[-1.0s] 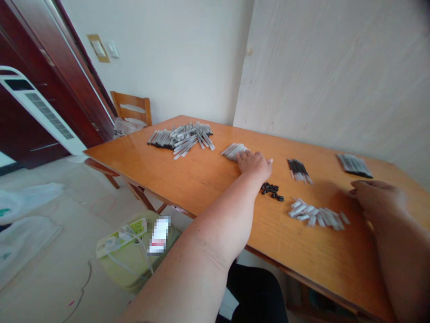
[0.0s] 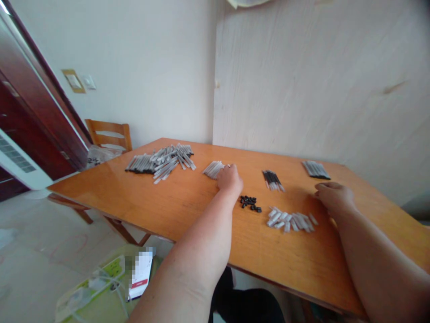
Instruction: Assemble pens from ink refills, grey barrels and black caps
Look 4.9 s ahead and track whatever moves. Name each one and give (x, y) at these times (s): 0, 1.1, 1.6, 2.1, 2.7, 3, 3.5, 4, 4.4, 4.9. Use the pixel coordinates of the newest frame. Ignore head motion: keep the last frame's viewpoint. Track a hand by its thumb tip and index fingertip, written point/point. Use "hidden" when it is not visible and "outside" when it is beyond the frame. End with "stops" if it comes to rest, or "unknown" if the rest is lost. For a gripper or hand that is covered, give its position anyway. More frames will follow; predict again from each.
grey pen barrel: hidden hidden (235, 171) (239, 174) (241, 168) (244, 162) (255, 163) (260, 164) stops
left hand: (235, 176)/(236, 171) (235, 170)/(232, 173) (233, 175)/(232, 177) (235, 179)/(236, 178) (235, 174)/(238, 172) (243, 171)/(244, 170) (259, 173)/(254, 169) (268, 175)/(262, 171) (270, 175)/(262, 168) (264, 166)/(258, 166)

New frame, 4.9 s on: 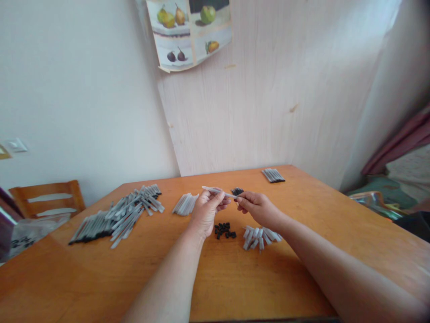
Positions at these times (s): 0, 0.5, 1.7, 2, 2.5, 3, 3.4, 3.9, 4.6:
black ink refill: hidden hidden hidden hidden hidden (245, 196) (248, 190) (243, 187) (250, 183)
right hand: (238, 201)/(238, 207) (240, 198)/(239, 206) (257, 196)/(257, 198) (253, 202)/(256, 203) (254, 203)/(256, 205) (255, 203)/(257, 205) (259, 197)/(261, 200) (259, 185)/(262, 188) (269, 180)/(274, 184)

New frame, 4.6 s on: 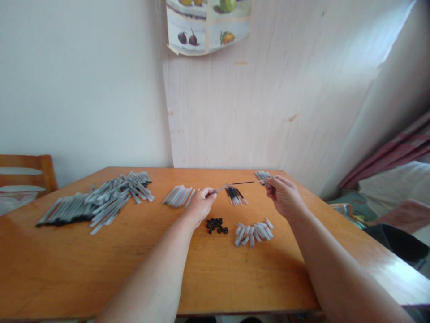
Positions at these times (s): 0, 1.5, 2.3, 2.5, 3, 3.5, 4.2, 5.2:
grey pen barrel: (214, 192) (230, 198) (216, 192) (215, 191) (214, 191) (214, 191) (225, 191) (233, 198)
black ink refill: (248, 182) (236, 195) hidden hidden hidden hidden hidden hidden
small black end cap: hidden hidden hidden hidden hidden (225, 229) (240, 193) (244, 190)
left hand: (218, 196)/(219, 194) (228, 204)/(231, 205) (218, 191)/(220, 193) (216, 190)/(217, 192) (216, 190)/(216, 189) (216, 190)/(217, 189) (226, 198)/(228, 197) (233, 206)/(236, 205)
right hand: (266, 180)/(271, 185) (245, 192)/(245, 196) (239, 206)/(235, 206) (236, 218)/(232, 218) (239, 222)/(235, 224) (232, 235)/(229, 235) (244, 196)/(244, 195) (247, 193)/(248, 190)

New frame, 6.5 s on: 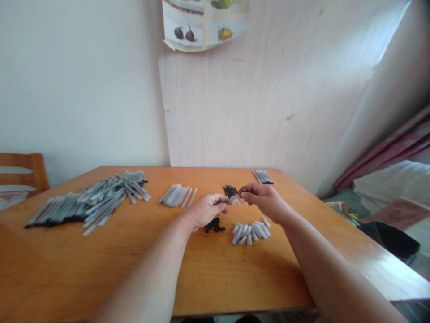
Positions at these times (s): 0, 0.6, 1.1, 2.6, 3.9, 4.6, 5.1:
right hand: (242, 196)/(241, 195) (240, 193)/(245, 204) (244, 187)/(244, 200) (241, 190)/(244, 199) (242, 189)/(242, 195) stops

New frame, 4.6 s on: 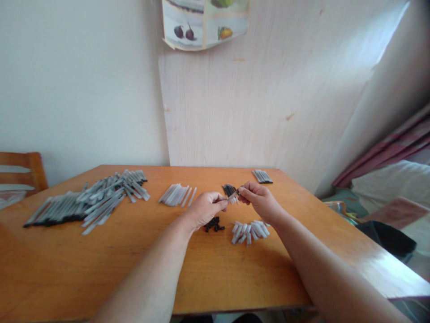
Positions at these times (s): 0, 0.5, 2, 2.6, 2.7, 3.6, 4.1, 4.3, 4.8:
grey pen barrel: (228, 198) (229, 200) (211, 191) (211, 192) (211, 192) (212, 192) (208, 189) stops
small black end cap: (239, 190) (238, 191) (211, 173) (212, 174) (212, 174) (212, 174) (200, 172) (193, 174) (194, 175)
translucent pen cap: hidden hidden hidden hidden hidden (227, 226) (228, 202) (226, 204) (225, 200)
left hand: (229, 203)/(228, 208) (231, 206)/(230, 212) (216, 188)/(215, 190) (217, 189)/(215, 192) (217, 189)/(215, 192) (217, 190)/(216, 192) (212, 185)/(210, 188) stops
right hand: (241, 189)/(241, 196) (240, 190)/(240, 196) (233, 219)/(230, 221) (242, 229)/(237, 228) (240, 230)/(237, 230) (232, 227)/(231, 226) (231, 210)/(232, 210) (228, 207)/(227, 207) (227, 205)/(227, 205)

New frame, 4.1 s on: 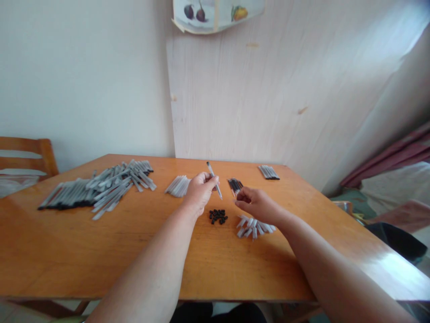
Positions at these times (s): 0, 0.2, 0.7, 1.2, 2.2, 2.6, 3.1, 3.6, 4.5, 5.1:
grey pen barrel: (215, 181) (212, 178) (215, 178) (218, 181) (219, 181) (219, 181) (220, 179) (225, 183) (225, 183) (230, 190)
small black end cap: (208, 163) (200, 165) (201, 167) (204, 169) (203, 170) (203, 170) (208, 163) (225, 163) (227, 164) hidden
translucent pen cap: (234, 196) (232, 197) (231, 193) (232, 191) (234, 190) (233, 190) (230, 193) (234, 191) (235, 191) (242, 188)
left hand: (220, 177)/(217, 180) (217, 175)/(214, 178) (218, 176)/(215, 179) (222, 178)/(219, 180) (223, 178)/(220, 181) (223, 178)/(220, 181) (229, 179)/(226, 180) (232, 184)/(231, 182) (231, 186)/(231, 184) (225, 192)/(229, 190)
right hand: (237, 203)/(238, 203) (234, 200)/(233, 200) (234, 198)/(233, 198) (235, 196)/(233, 196) (236, 193)/(235, 196) (236, 193)/(234, 195) (232, 195)/(231, 197) (240, 189)/(239, 193) (241, 190)/(238, 194) (246, 186)/(244, 190)

